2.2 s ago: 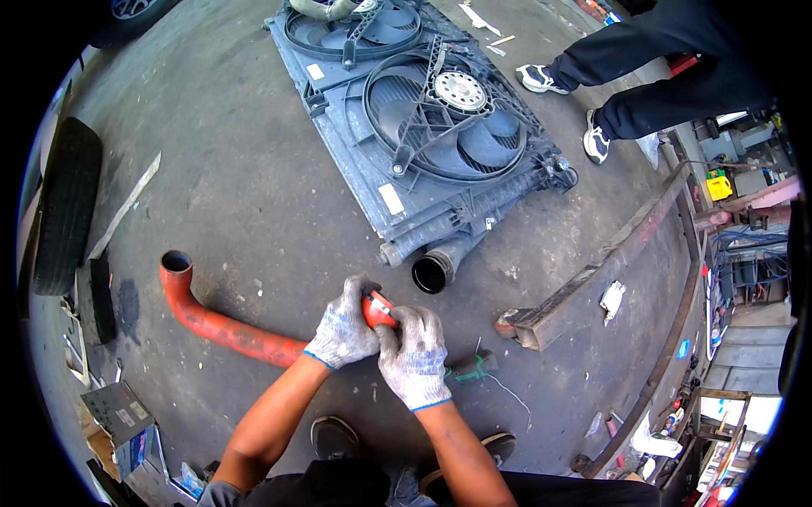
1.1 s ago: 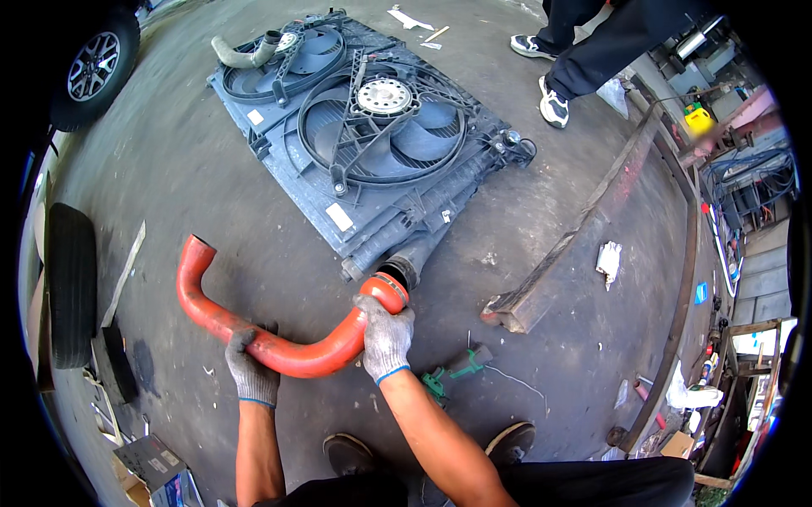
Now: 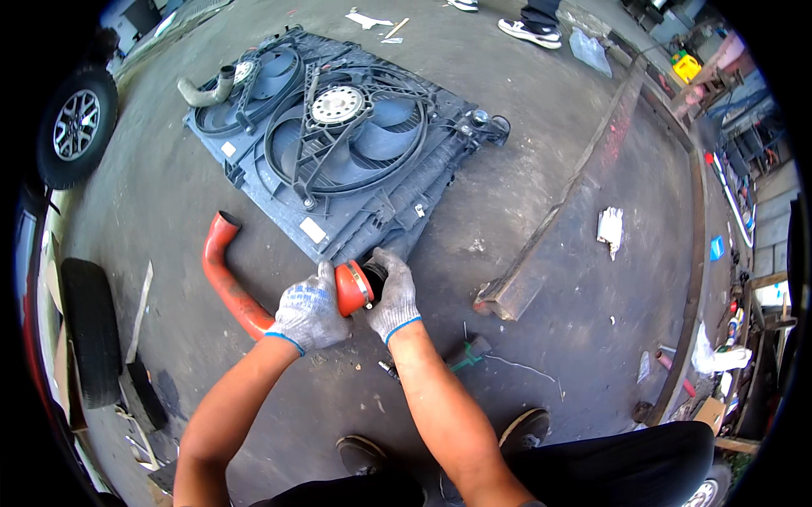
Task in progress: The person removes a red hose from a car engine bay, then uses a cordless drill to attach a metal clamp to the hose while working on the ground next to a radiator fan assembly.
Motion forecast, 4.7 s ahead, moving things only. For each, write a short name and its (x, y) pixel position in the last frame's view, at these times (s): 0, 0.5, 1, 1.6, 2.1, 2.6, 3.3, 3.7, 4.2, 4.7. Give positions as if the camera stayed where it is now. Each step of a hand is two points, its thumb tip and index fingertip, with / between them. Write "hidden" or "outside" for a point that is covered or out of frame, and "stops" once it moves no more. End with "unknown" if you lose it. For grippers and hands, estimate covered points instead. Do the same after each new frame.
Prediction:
red curved hose with metal clamp: (254, 317) (258, 314) (279, 339) (279, 331) (282, 331) (287, 329) (277, 330) (269, 330) (290, 328) (284, 327)
left hand: (343, 321)/(325, 277) (338, 325)/(315, 288) (364, 316)/(332, 283) (363, 316)/(333, 282) (364, 316)/(335, 281) (366, 309)/(336, 279) (357, 312)/(333, 273) (354, 305)/(325, 267) (371, 307)/(334, 271) (365, 311)/(337, 277)
right hand: (379, 250)/(373, 257) (364, 244)/(362, 254) (367, 253)/(355, 258) (364, 258)/(353, 262) stops

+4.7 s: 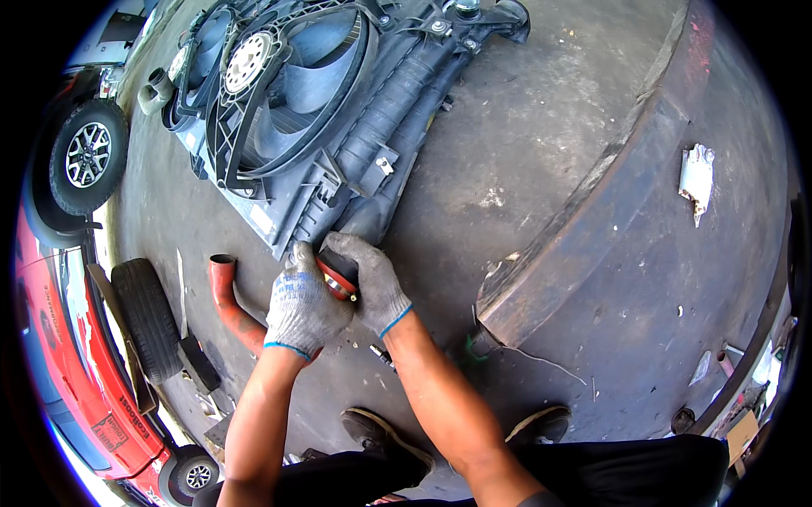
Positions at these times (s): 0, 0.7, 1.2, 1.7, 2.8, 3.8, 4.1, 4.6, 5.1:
red curved hose with metal clamp: (251, 333) (233, 341) (225, 327) (251, 346) (262, 351) (236, 335) (263, 347) stops
green cordless drill: (480, 346) (480, 346) (480, 346) (480, 346) (430, 378) (460, 324) (501, 367) (492, 386) (463, 383)
metal socket bit: (377, 351) (377, 351) (377, 351) (377, 351) (377, 351) (377, 351) (377, 351) (453, 293) (415, 316)
left hand: (345, 297)/(308, 260) (339, 293)/(303, 251) (317, 320)/(282, 268) (334, 312)/(287, 275) (322, 322)/(309, 255) (331, 322)/(317, 253) (424, 300)/(416, 252) (437, 288)/(449, 280) (395, 307)/(400, 307)
right hand: (336, 238)/(324, 242) (332, 235)/(323, 238) (331, 233)/(326, 235) (338, 242)/(329, 243) (438, 376)/(419, 359) (441, 352)/(457, 316) (477, 387)/(510, 355) (456, 396)/(474, 370) (433, 395)/(440, 365)

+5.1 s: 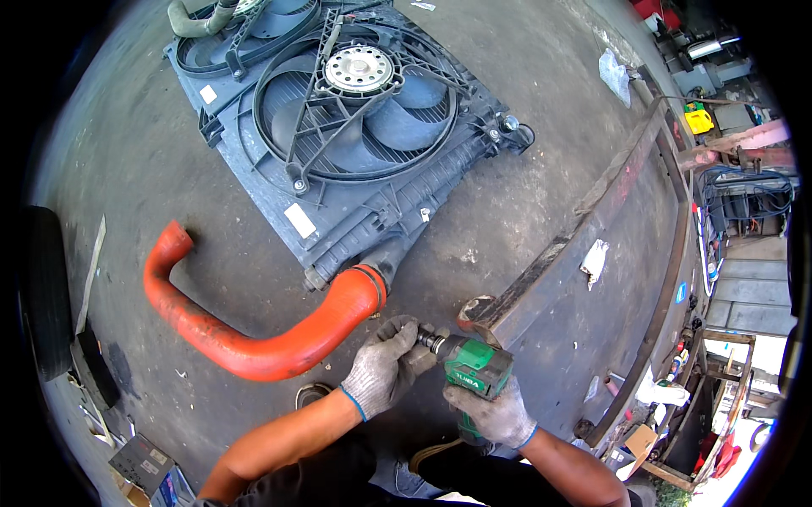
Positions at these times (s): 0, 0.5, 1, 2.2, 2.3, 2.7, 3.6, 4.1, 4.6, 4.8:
red curved hose with metal clamp: (255, 359) (255, 359) (255, 358) (253, 359) (253, 359) (253, 358) (217, 339) (218, 346) (228, 358) (220, 351)
green cordless drill: (476, 376) (465, 359) (453, 314) (448, 304) (448, 304) (450, 308) (439, 366) (433, 371) (426, 376) (426, 376)
metal socket bit: (417, 335) (401, 335) (381, 314) (383, 311) (383, 311) (382, 312) (394, 331) hidden hidden hidden
left hand: (411, 324)/(417, 324) (391, 334)/(400, 327) (370, 319)/(374, 314) (371, 317)/(379, 310) (371, 317)/(379, 310) (369, 317)/(381, 313) (338, 338)/(301, 283) (335, 332)/(299, 302) stops
right hand: (449, 391)/(452, 368) (443, 379)/(440, 352) (434, 341)/(434, 335) (431, 339)/(424, 318) (431, 339)/(424, 317) (431, 335)/(427, 316) (406, 358)/(412, 318) (345, 252)/(337, 261) (350, 252)/(337, 259) (348, 267)/(361, 267)

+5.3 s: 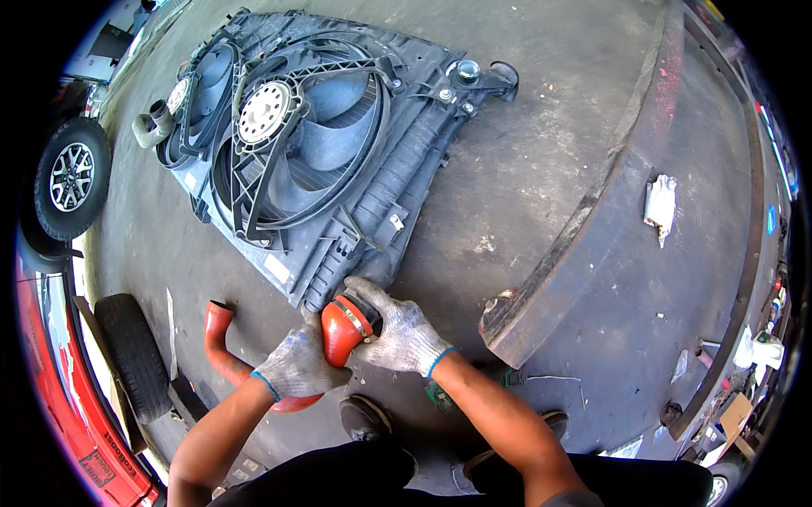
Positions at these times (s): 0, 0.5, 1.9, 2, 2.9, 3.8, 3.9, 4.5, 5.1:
red curved hose with metal clamp: (244, 376) (243, 376) (250, 401) (250, 402) (246, 389) (249, 383) (252, 386) (264, 389) (273, 383)
left hand: (347, 375)/(325, 329) (350, 373)/(328, 326) (357, 362)/(320, 328) (357, 365)/(321, 330) (357, 358)/(323, 330) (349, 358)/(319, 329) (345, 361)/(309, 331) (353, 353)/(321, 329) (367, 352)/(325, 320)
right hand: (355, 350)/(354, 279) (360, 344)/(354, 281) (362, 337)/(349, 285) (363, 337)/(350, 286) (366, 337)/(349, 287) (358, 340)/(347, 285) (358, 342)/(350, 281) (359, 347)/(345, 291) (363, 348)/(346, 289)

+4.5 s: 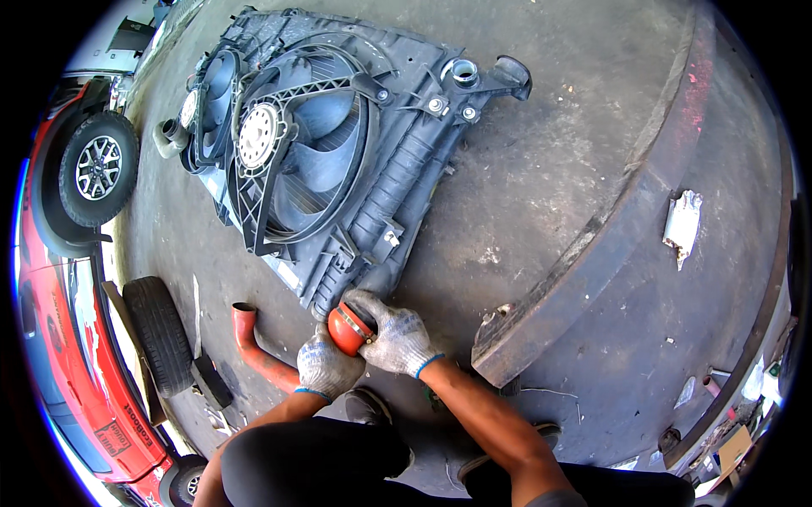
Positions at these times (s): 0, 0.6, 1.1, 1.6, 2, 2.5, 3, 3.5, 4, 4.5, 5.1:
red curved hose with metal clamp: (279, 374) (288, 369) (270, 369) (261, 367) (261, 382) (265, 377) (300, 395) (303, 388) (321, 382) (299, 390) (299, 390)
green cordless drill: (438, 399) (438, 399) (438, 399) (438, 399) (438, 399) (438, 399) (438, 399) (428, 392) (362, 364) (360, 352) (366, 346)
metal socket bit: hidden hidden hidden hidden hidden hidden hidden (427, 339) (365, 335) stops
left hand: (360, 349)/(332, 324) (373, 349)/(336, 316) (346, 360)/(339, 336) (349, 364)/(330, 342) (359, 357)/(336, 341) (354, 352)/(340, 332) (355, 340)/(347, 325) (391, 410)/(400, 388) (402, 337)/(417, 323) (324, 310)/(373, 314) (355, 316)/(377, 319)
right hand: (364, 344)/(354, 291) (366, 347)/(354, 290) (364, 341)/(353, 287) (365, 341)/(352, 290) (368, 340)/(349, 289) (365, 342)/(351, 292) (421, 377)/(408, 326) (456, 387)/(444, 362) (399, 367)/(408, 342) (389, 355)/(402, 330) (395, 346)/(408, 337)

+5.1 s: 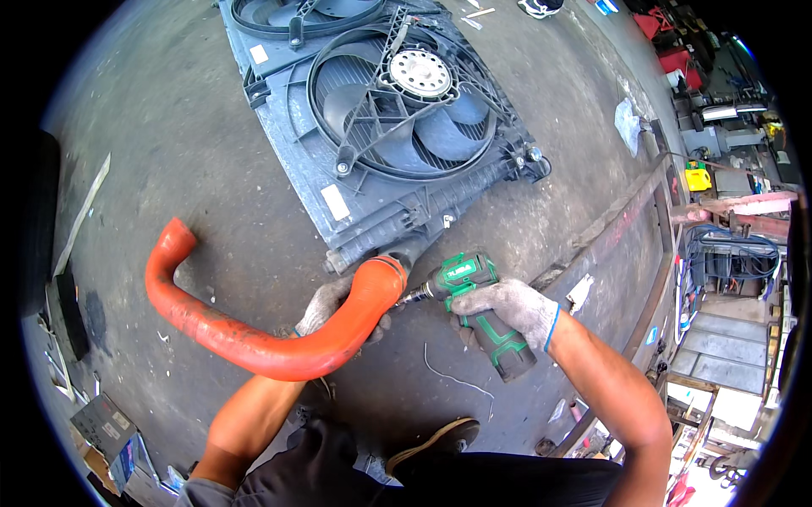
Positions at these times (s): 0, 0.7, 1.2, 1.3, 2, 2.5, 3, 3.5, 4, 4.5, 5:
red curved hose with metal clamp: (269, 356) (269, 356) (268, 356) (267, 356) (267, 356) (269, 354) (264, 354) (229, 333) (228, 348) (228, 349) (220, 319)
green cordless drill: (475, 293) (473, 290) (474, 290) (474, 289) (474, 286) (488, 279) (427, 350) (425, 356) (423, 363) stops
metal socket bit: (407, 299) (405, 300) (405, 300) (405, 299) (408, 297) (418, 283) (434, 311) hidden hidden hidden hidden
left hand: (361, 280)/(383, 288) (359, 278)/(381, 293) (357, 273)/(384, 292) (358, 275)/(384, 292) (359, 277)/(384, 293) (363, 286)/(381, 290) (372, 398)/(373, 388) (370, 328)/(329, 254) (357, 324)/(335, 248) (351, 322)/(324, 258) (346, 318)/(330, 251)
right hand: (454, 307)/(452, 304) (451, 306)/(448, 301) (450, 305)/(448, 300) (449, 304)/(447, 300) (452, 302)/(448, 295) (475, 280)/(463, 283) (427, 372)/(443, 327) (383, 333)/(411, 287) (359, 308)/(370, 295) (356, 309)/(364, 300) (357, 311)/(368, 303)

